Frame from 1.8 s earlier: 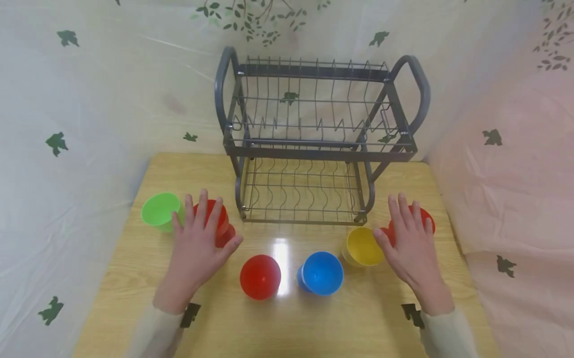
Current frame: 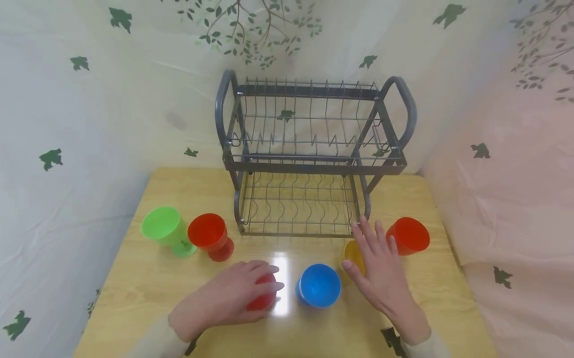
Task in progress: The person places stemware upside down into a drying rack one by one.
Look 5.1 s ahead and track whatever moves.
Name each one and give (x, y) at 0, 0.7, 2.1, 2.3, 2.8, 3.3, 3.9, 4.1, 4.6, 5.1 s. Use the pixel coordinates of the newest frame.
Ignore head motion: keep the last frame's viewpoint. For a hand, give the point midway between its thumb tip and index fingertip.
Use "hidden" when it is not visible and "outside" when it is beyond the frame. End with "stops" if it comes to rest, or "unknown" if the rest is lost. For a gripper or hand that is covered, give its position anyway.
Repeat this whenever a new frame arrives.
red plastic wine glass: (263, 290) (252, 271) (257, 238) (261, 233) (273, 226) (286, 223) (302, 224) (303, 223) (309, 223) (331, 219)
left hand: (277, 301) (259, 271) (238, 233) (236, 227) (244, 219) (256, 216) (270, 217) (272, 217) (280, 218) (266, 215)
right hand: (347, 240) (348, 241) (340, 233) (341, 229) (338, 228) (326, 225) (321, 223) (319, 223) (324, 222) (343, 220)

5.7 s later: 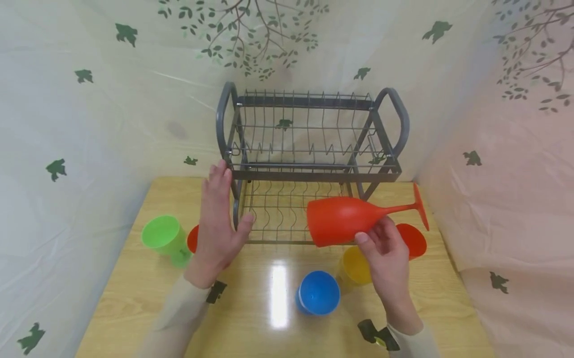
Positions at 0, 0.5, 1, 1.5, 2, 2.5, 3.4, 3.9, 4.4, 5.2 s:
red plastic wine glass: (350, 219) (370, 208) (391, 188) (400, 160) (403, 131) (401, 110) (379, 107) (371, 110) (364, 115) (362, 117)
right hand: (363, 220) (385, 209) (408, 189) (415, 160) (417, 127) (410, 105) (388, 99) (376, 101) (369, 105) (368, 107)

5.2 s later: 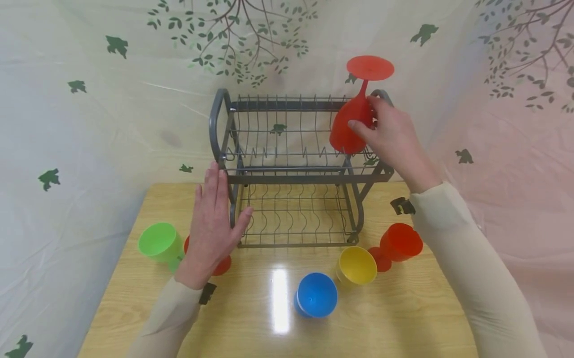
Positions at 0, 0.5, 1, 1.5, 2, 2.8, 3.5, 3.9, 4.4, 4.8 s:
left hand: (236, 190) (237, 189) (237, 189) (239, 193) (276, 230) (335, 306) (341, 311) (339, 310) (334, 311) (327, 307)
right hand: (358, 111) (369, 122) (381, 154) (386, 191) (380, 214) (373, 232) (373, 235) (373, 236) (370, 235) (366, 235)

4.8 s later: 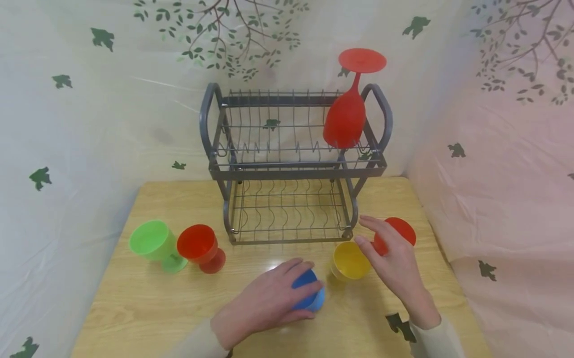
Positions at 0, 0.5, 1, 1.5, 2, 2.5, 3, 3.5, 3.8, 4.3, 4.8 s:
blue plastic wine glass: (307, 290) (298, 284) (288, 275) (271, 263) (264, 257) (262, 247) (264, 241) (271, 240) (274, 239) (280, 236) (285, 237)
left hand: (321, 302) (311, 293) (295, 277) (265, 261) (252, 254) (236, 242) (233, 236) (240, 234) (243, 233) (249, 231) (253, 230)
right hand: (359, 230) (354, 229) (347, 227) (346, 228) (339, 229) (334, 228) (334, 226) (331, 232) (328, 232) (320, 231) (309, 233)

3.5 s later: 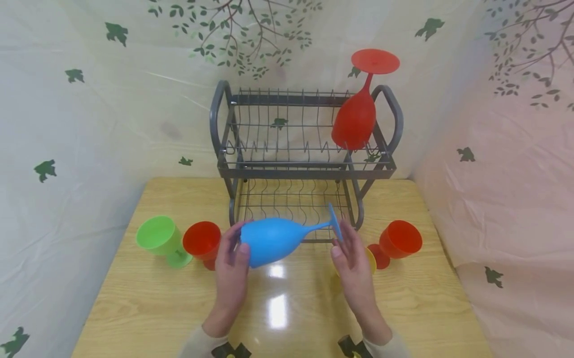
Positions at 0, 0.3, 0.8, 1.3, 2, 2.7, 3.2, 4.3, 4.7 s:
blue plastic wine glass: (278, 239) (281, 238) (287, 235) (292, 236) (293, 237) (303, 234) (311, 232) (316, 230) (319, 230)
left hand: (247, 232) (250, 231) (256, 229) (260, 229) (261, 229) (254, 229) (245, 222) (232, 188) (234, 185)
right hand: (338, 233) (335, 233) (326, 231) (316, 234) (307, 236) (317, 234) (326, 230) (333, 228) (334, 227)

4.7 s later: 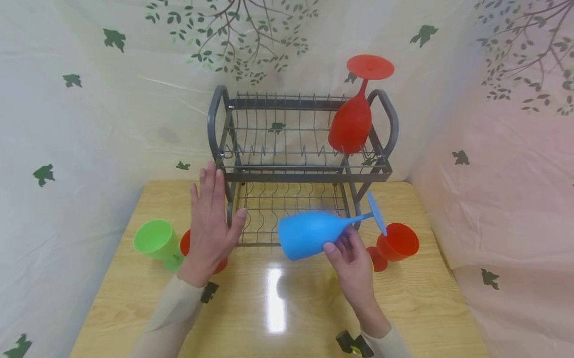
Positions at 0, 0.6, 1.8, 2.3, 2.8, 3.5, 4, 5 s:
blue plastic wine glass: (317, 233) (332, 216) (357, 128) (330, 104) (314, 107) (306, 117) stops
right hand: (332, 230) (347, 217) (371, 124) (342, 99) (323, 99) (311, 106) (310, 109) (328, 121)

